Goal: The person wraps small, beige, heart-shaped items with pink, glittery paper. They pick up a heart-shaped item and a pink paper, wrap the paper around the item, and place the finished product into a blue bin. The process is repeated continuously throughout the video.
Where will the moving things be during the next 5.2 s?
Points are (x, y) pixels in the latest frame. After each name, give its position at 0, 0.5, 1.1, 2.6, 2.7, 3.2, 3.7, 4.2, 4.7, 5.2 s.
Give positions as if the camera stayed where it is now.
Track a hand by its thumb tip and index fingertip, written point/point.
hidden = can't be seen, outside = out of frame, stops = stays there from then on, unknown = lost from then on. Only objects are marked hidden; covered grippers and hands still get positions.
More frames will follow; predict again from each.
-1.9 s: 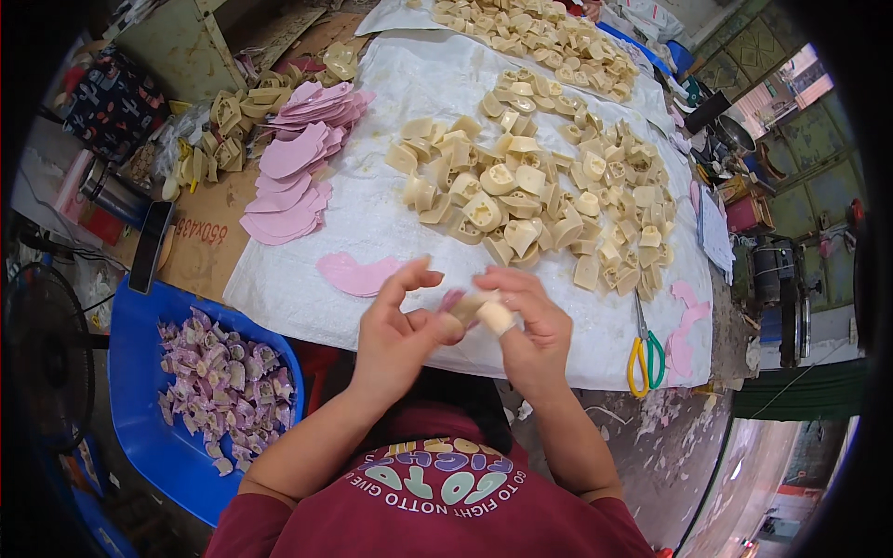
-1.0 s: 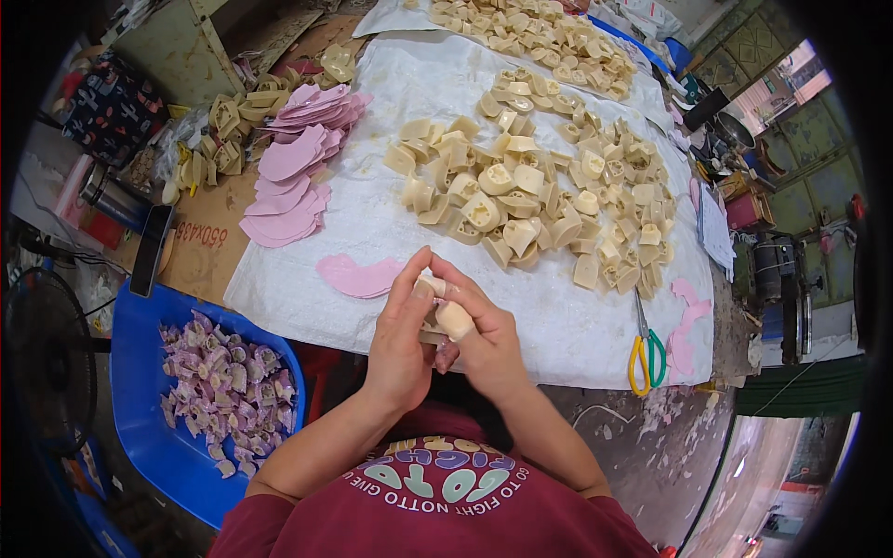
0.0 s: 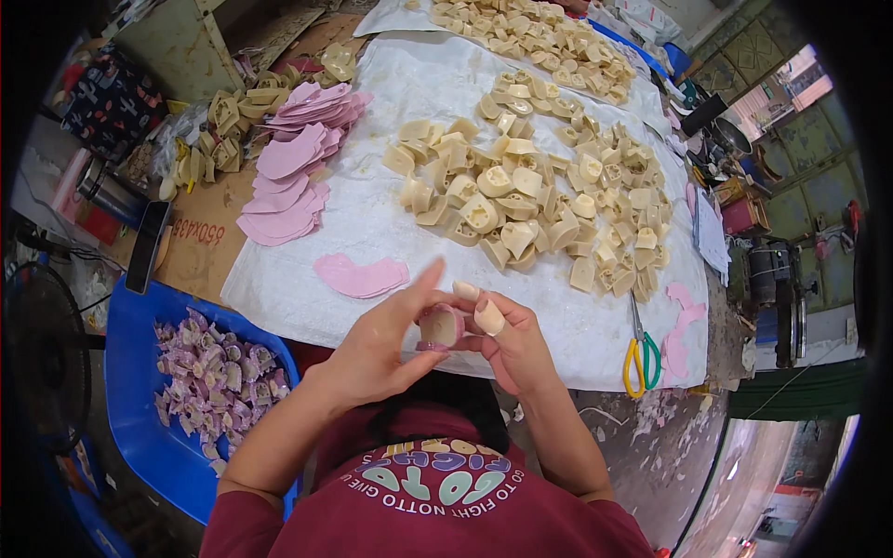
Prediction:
beige piece wrapped in pink glitter paper: (440, 328) (448, 347) (458, 322) (444, 320) (451, 327) (453, 348) (463, 320) (450, 312) (448, 307) (443, 302)
left hand: (442, 353)/(446, 260) (432, 363)/(442, 322) (464, 339)/(442, 310) (431, 304)/(448, 279) (441, 315)/(456, 295) (446, 308)/(459, 320) (451, 311)/(457, 293) (443, 314)/(439, 306) (440, 308)/(436, 302) (426, 291)/(437, 281)
right hand: (477, 307)/(457, 289) (475, 332)/(462, 322) (486, 305)/(470, 290) (466, 320)/(446, 334) (464, 323)/(445, 339) (458, 329)/(445, 346) (480, 296)/(460, 341) (475, 326)/(484, 279) (469, 314)/(469, 277) (459, 323)/(468, 270)

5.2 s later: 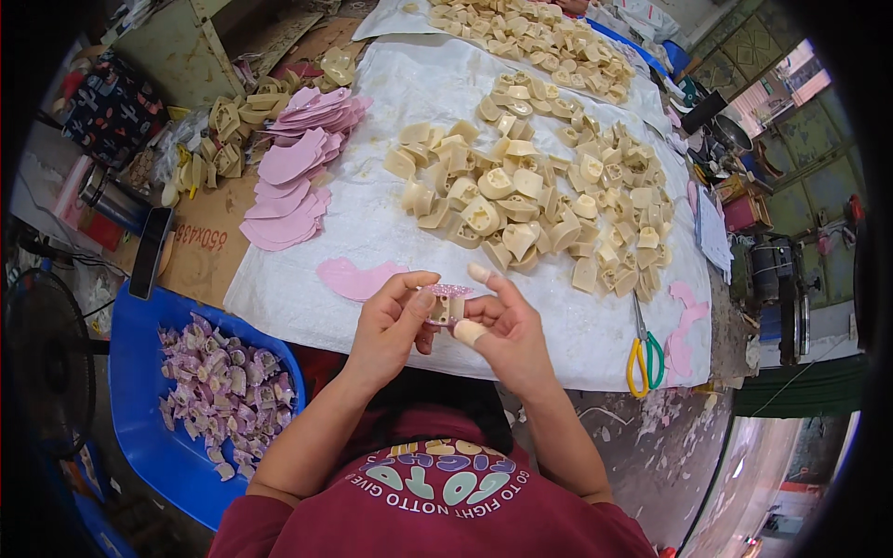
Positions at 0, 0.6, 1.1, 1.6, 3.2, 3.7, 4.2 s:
beige piece wrapped in pink glitter paper: (445, 306) (283, 330) hidden hidden hidden hidden hidden
curved pink glitter paper: (359, 279) (359, 279) (378, 291) (420, 283) (510, 266) (442, 302) (446, 296)
beige plastic piece: (585, 275) (585, 275) (585, 275) (585, 275) (585, 275) (583, 256) (561, 306)
left hand: (428, 295)/(439, 285) (269, 324)/(277, 318) unknown
right hand: (461, 326)/(470, 273) (421, 328)/(426, 271) (411, 302)/(406, 268) (462, 308)/(461, 282) (509, 289)/(515, 270) (592, 293)/(580, 276) (564, 319)/(580, 298)

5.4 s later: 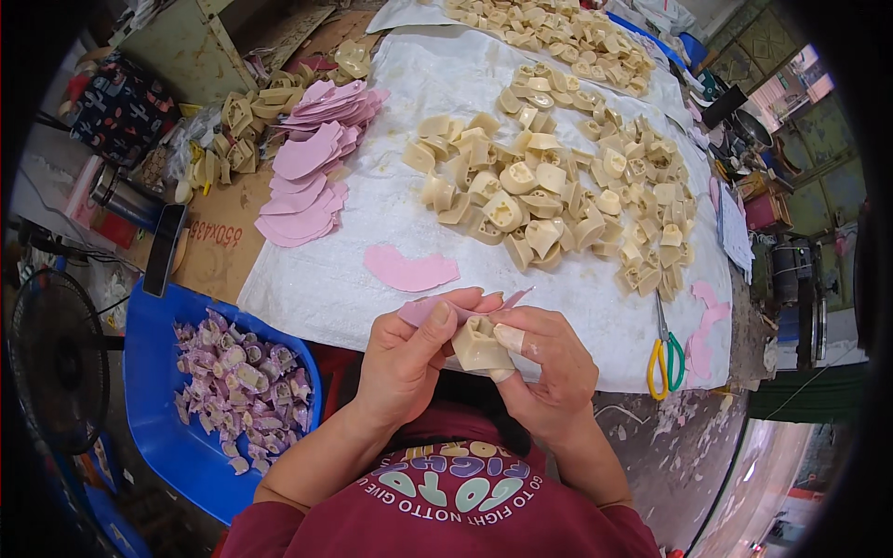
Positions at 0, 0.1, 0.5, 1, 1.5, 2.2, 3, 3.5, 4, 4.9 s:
curved pink glitter paper: (449, 310) (449, 309) (455, 310) hidden hidden (458, 360) (498, 329) (446, 342) (464, 323) (486, 326)
beige plastic piece: (481, 347) (481, 345) (478, 326) (468, 321) (468, 346) (474, 336) (467, 353) (470, 342) (468, 329) (476, 328)
left hand: (446, 306)/(477, 290) (445, 307)/(477, 291) (449, 310)/(464, 307) (453, 313)/(461, 315) (455, 340)/(458, 326) (462, 324)/(464, 318) (450, 369)/(449, 359) (453, 359)/(461, 347) (458, 340)/(461, 334) (463, 337)/(459, 325)
right hand: (490, 354)/(506, 332) (490, 354)/(506, 332) (502, 349)/(506, 326) (485, 336)/(488, 323) (478, 358)/(486, 346) (470, 344)/(479, 333) (503, 363)/(501, 293) (503, 339)/(483, 318) (484, 350)/(489, 317) (500, 344)/(481, 323)

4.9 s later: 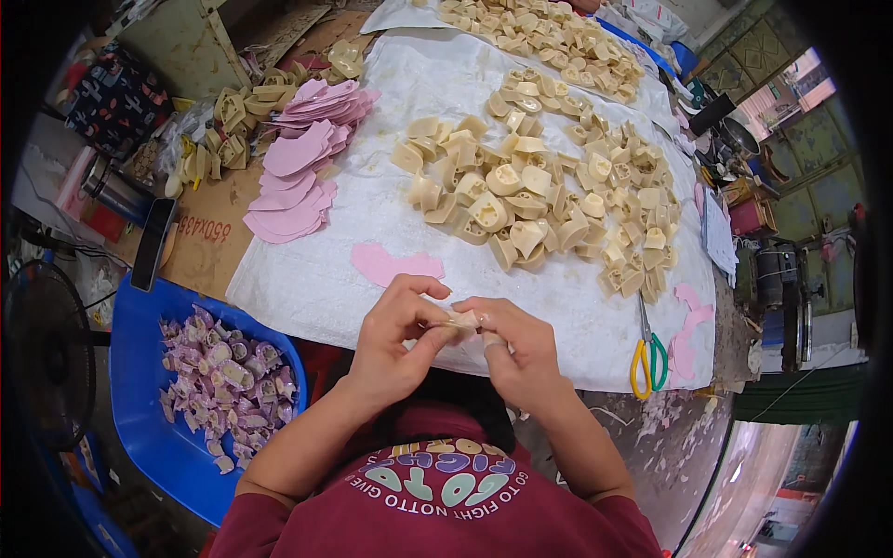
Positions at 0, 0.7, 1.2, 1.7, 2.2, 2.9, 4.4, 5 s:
curved pink glitter paper: (472, 324) (451, 350) (450, 345) (429, 344) (433, 347) (433, 317) (457, 314) (452, 299)
beige plastic piece: (462, 325) (447, 328) (448, 329) (431, 327) (436, 333) (446, 322) (455, 322) (453, 309)
left hand: (448, 334)/(445, 322) (449, 330)/(441, 320) (450, 336)/(447, 314) (407, 300)/(444, 272) (422, 306)/(419, 256) (429, 335)/(424, 256) (457, 339)/(448, 303) (470, 319)/(439, 290)
right hand: (485, 341)/(467, 320) (470, 335)/(472, 328) (470, 326)/(475, 320) (449, 328)/(438, 286) (443, 320)/(420, 290) (442, 346)/(434, 289) (482, 313)/(467, 297) (481, 297)/(463, 274)

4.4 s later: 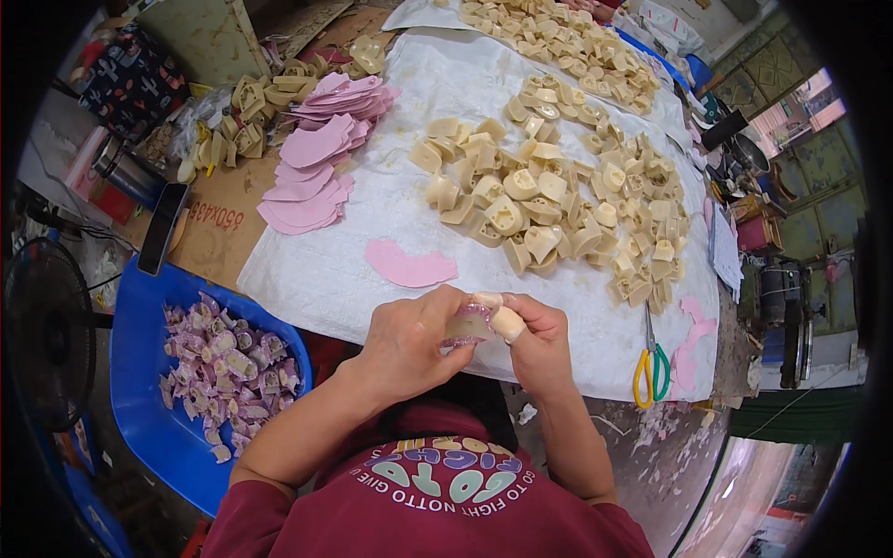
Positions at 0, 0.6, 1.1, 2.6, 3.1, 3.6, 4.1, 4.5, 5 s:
curved pink glitter paper: (409, 265) (409, 265) (409, 265) (384, 256) (452, 228) (373, 274) (371, 227) (492, 229) (464, 217)
beige plastic piece: (442, 193) (442, 193) (442, 193) (442, 193) (442, 193) (442, 193) (445, 219) (447, 239) (449, 262)
beige plastic piece: hidden hidden hidden hidden hidden (456, 210) (461, 241) (496, 289) (520, 287)
left hand: (468, 340)/(462, 304) (482, 321)/(453, 291) (464, 322)/(461, 291) (199, 342)/(176, 326) (400, 306)/(403, 281) (366, 267)/(392, 263) (369, 224)/(390, 212) (485, 225)/(497, 227) (449, 208)/(476, 225)
right hand: (494, 315)/(480, 299) (494, 300)/(477, 276) (481, 312)/(468, 281) (410, 281)/(412, 271) (470, 243)/(469, 239) (401, 291)/(396, 267) (464, 271)/(475, 229) (474, 305)/(495, 265) (501, 308)/(519, 270)

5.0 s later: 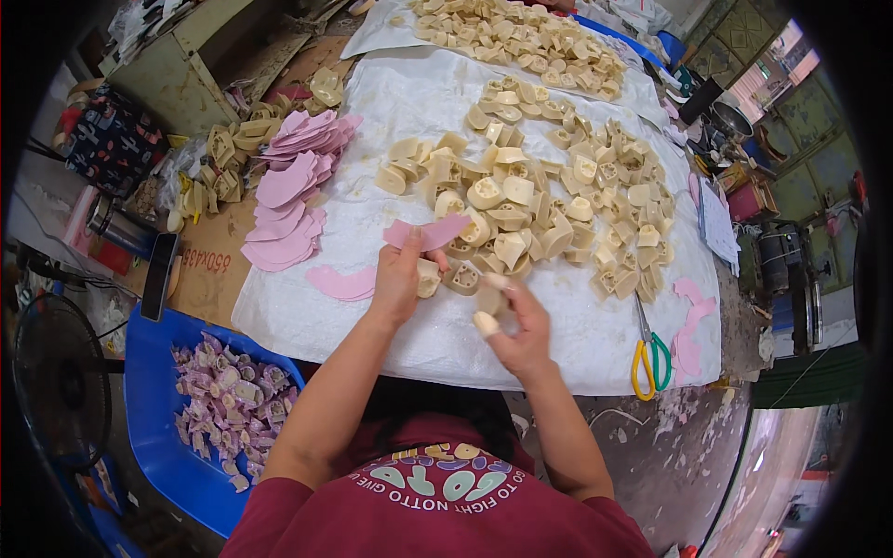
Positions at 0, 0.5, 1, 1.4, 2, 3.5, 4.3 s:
curved pink glitter paper: (426, 234) (407, 249) (399, 274) (400, 318) (391, 320) hidden (420, 335)
beige plastic piece: (424, 279) (418, 287) (404, 339) (467, 299) (431, 355) (441, 331) (450, 339)
beige plastic piece: (491, 296) (554, 298) stops
left hand: (416, 226)/(446, 239) (386, 247)/(421, 238) (376, 272)/(398, 249) (408, 309)/(445, 286) (389, 313)/(423, 292) (426, 327)/(433, 325) (421, 327)/(439, 298)
right hand: (480, 318)/(493, 278) (502, 334)/(518, 302) (409, 364)/(414, 315) (470, 316)/(469, 280) (442, 358)/(454, 337) (454, 344)/(453, 326) (447, 344)/(451, 323)

